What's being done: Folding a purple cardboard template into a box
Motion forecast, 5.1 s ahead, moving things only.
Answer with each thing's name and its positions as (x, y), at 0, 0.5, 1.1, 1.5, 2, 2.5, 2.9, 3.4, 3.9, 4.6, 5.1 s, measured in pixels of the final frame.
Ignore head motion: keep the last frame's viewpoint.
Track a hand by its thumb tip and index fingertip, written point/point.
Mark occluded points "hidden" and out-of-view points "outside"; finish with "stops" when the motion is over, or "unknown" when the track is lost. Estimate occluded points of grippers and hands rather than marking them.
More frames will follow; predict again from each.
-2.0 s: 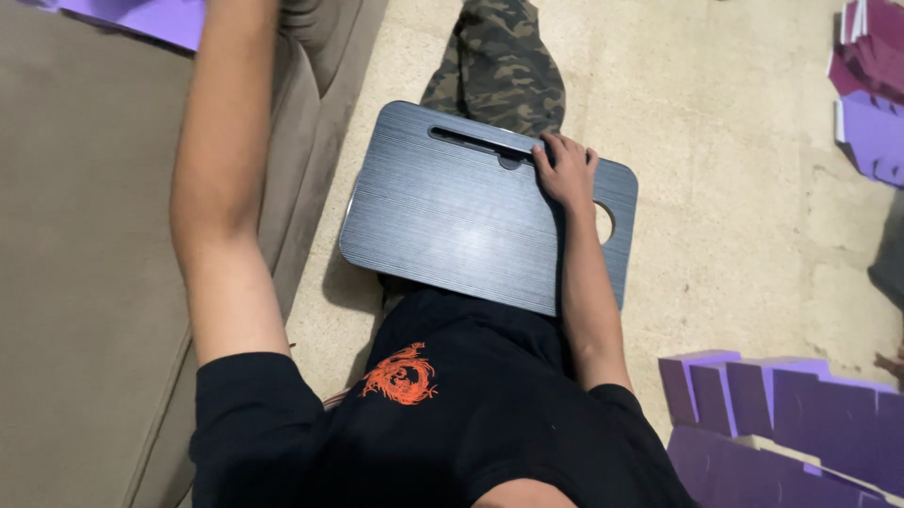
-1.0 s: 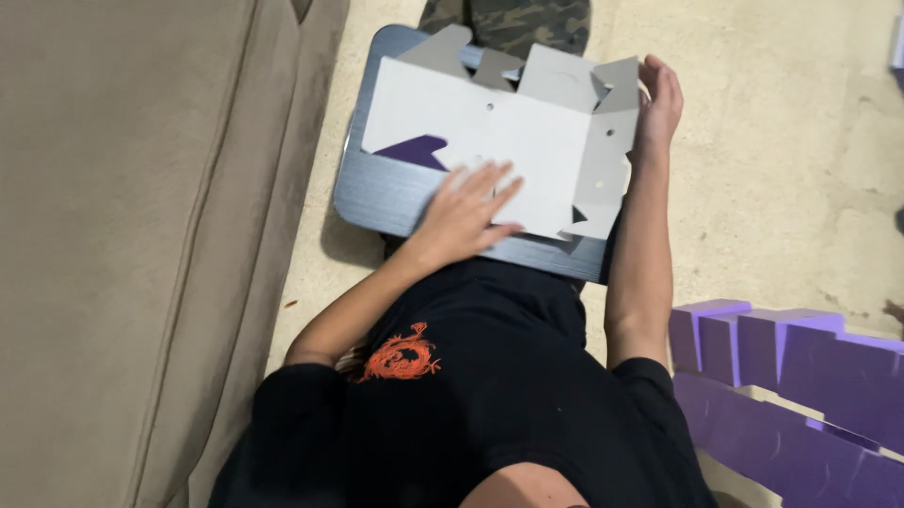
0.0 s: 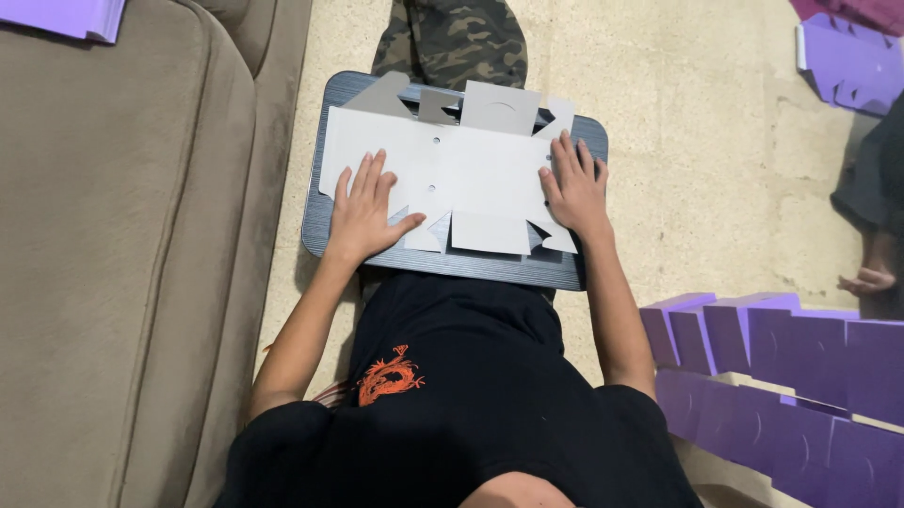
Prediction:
purple and white cardboard box template: (452, 167) (434, 164) (419, 165) (418, 154) (417, 156) (417, 156) (419, 159) (418, 159) (416, 155) (415, 162) (414, 171)
left hand: (426, 219)/(392, 179) (409, 219)/(386, 164) (508, 226)/(499, 185) (495, 224)/(497, 183) (496, 227)/(497, 186) (503, 237)/(507, 219) (505, 237)/(507, 213) (504, 236)/(507, 208) (502, 234)/(503, 208) (499, 229)/(500, 215) (508, 225)/(507, 215)
right hand: (538, 170)/(551, 142) (508, 171)/(527, 136) (514, 158)/(516, 133) (536, 232)/(513, 211) (525, 210)/(531, 199) (524, 204)/(539, 180) (511, 220)/(514, 204) (514, 214)/(518, 221) (544, 213)/(540, 220) (554, 139)/(547, 125) (521, 167)/(508, 153)

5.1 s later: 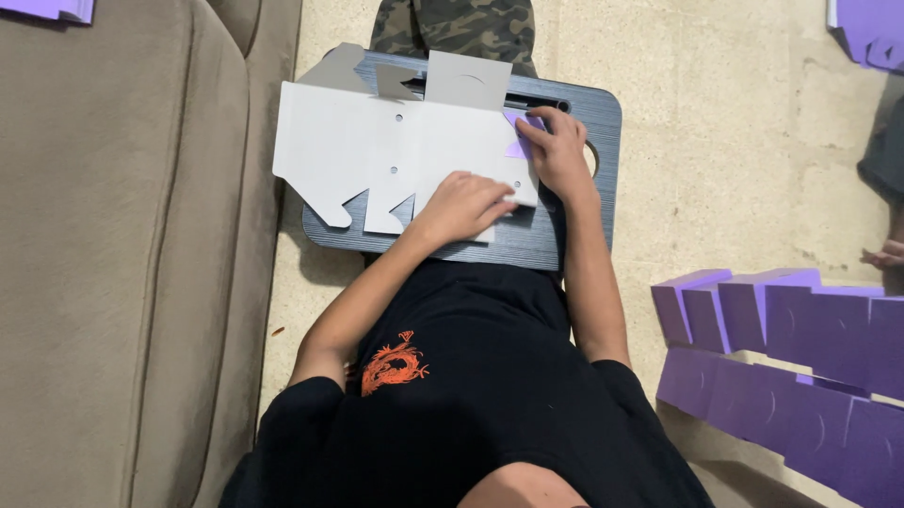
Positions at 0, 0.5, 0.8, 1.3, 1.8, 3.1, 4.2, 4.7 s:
purple and white cardboard box template: (414, 147) (413, 146) (414, 145) (414, 143) (414, 144) (431, 147) stops
left hand: (513, 202)/(512, 191) (505, 155)/(516, 128) (508, 160)/(519, 124) (510, 160)/(524, 109) (509, 163)/(521, 96) (481, 163)/(466, 148) (478, 161)/(460, 140) (478, 160)/(459, 140)
right hand: (526, 140)/(513, 125) (529, 139)/(515, 125) (530, 140)/(520, 124) (556, 143)/(545, 121) (552, 146)/(549, 135) (636, 112)/(636, 98) (459, 205)/(453, 192) (507, 201)/(503, 191)

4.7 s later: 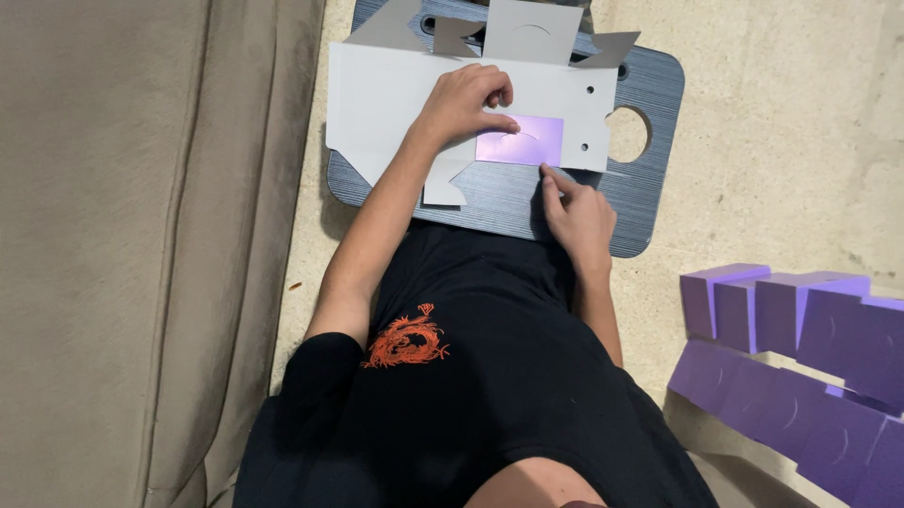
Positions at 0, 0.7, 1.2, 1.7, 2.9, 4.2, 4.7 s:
left hand: (519, 131)/(502, 106) (507, 92)/(512, 78) (503, 152)/(515, 108) (499, 62)/(485, 75) (491, 92)/(480, 93) (505, 88)/(479, 93) (485, 64)/(493, 45)
right hand: (547, 179)/(542, 167) (571, 190)/(564, 184) (546, 29)/outside (520, 50)/(537, 56) (501, 70)/(506, 80) (557, 92)/(572, 80) (487, 258)/(476, 248)

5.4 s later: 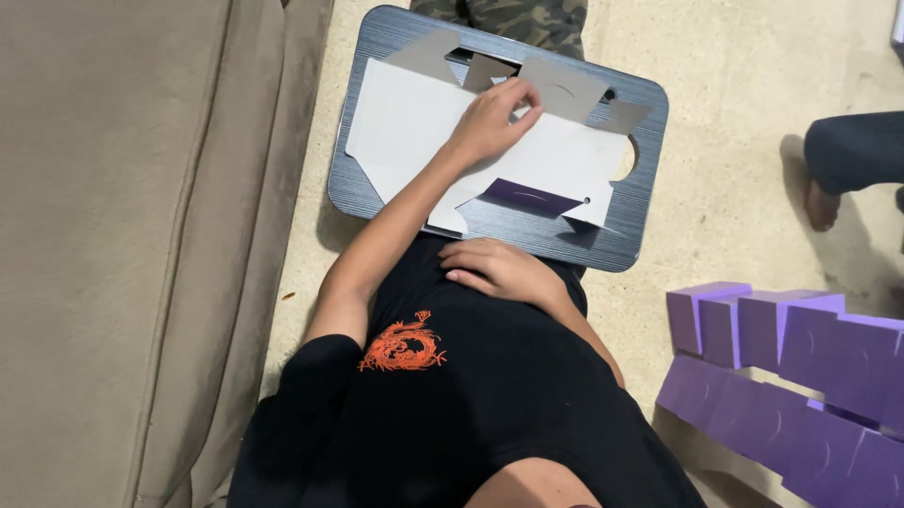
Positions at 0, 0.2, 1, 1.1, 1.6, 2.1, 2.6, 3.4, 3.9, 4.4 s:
purple and white cardboard box template: (486, 141) (495, 134) (504, 148) (504, 145) (476, 138) (478, 138) (513, 152) (515, 142) stops
left hand: (539, 111)/(535, 114) (517, 140)/(513, 139) (469, 188)/(474, 169) (466, 188)/(473, 169) (435, 178)/(443, 156) (440, 173)/(449, 151) (482, 186)/(490, 166) (483, 174)/(491, 161) stops
right hand: (451, 278)/(440, 266) (461, 271)/(454, 254) (474, 231)/(467, 213) (475, 231)/(466, 218) (431, 235)/(427, 231) (441, 241)/(439, 235) (491, 239)/(487, 240) (480, 213)/(475, 193) (485, 204)/(483, 190) (505, 204)/(502, 190)

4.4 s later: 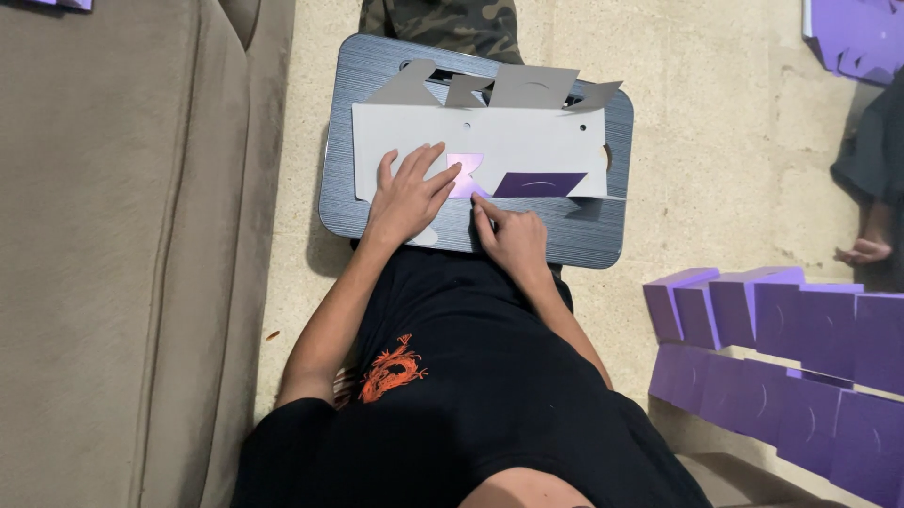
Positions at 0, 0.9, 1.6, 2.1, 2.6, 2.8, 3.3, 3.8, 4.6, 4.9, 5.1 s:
purple and white cardboard box template: (480, 151) (486, 151) (492, 152) (487, 153) (483, 155) (481, 155) (484, 154) (485, 154) (488, 154) (513, 156) (514, 155)
left hand: (454, 185)/(460, 171) (465, 203)/(462, 178) (486, 121)/(482, 104) (458, 155)/(463, 146) (453, 161)/(460, 152) (453, 161)/(458, 154) (455, 158)/(462, 148) (455, 151)/(445, 148) (411, 170)/(415, 148) (440, 178)/(444, 154) (444, 179)/(442, 160)
right hand: (478, 213)/(474, 200) (494, 216)/(489, 205) (492, 218)/(489, 214) (480, 221)/(475, 217) (445, 116)/(445, 115) (451, 110)/(448, 115) (483, 108)/(493, 112) (414, 273)/(428, 260) (422, 258)/(416, 230) (435, 246)/(434, 217) (425, 242)/(427, 213)

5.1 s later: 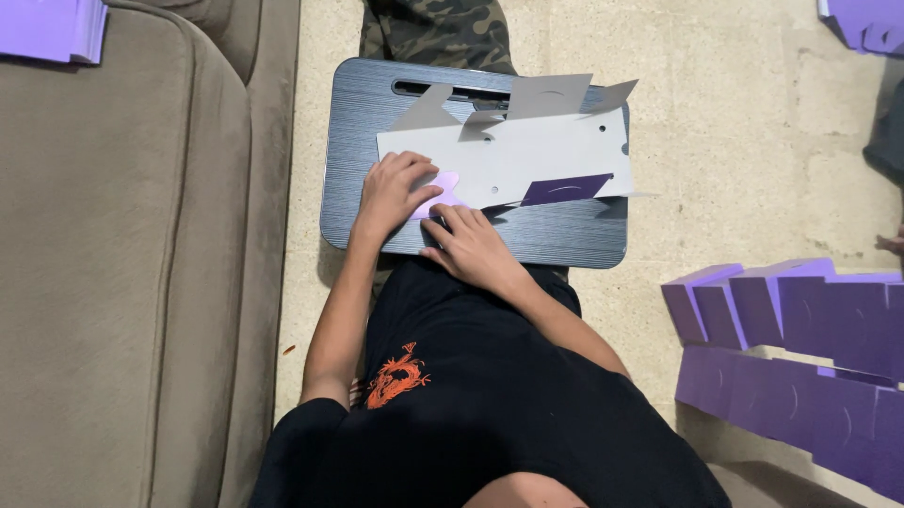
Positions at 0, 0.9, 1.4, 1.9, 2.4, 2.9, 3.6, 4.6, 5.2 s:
left hand: (440, 190)/(437, 172) (440, 190)/(438, 174) (442, 192)/(448, 186) (442, 193)/(450, 186) (443, 192)/(449, 186) (438, 187)/(444, 174) (444, 200)/(441, 171) (428, 159)/(433, 154) (419, 148)/(409, 121)
right hand: (424, 252)/(424, 224) (409, 250)/(405, 223) (415, 237)/(413, 227) (441, 223)/(440, 225) (470, 218)/(467, 221) (477, 218)/(474, 220) (480, 230)/(481, 215) (442, 241)/(446, 241) (425, 146)/(421, 142)

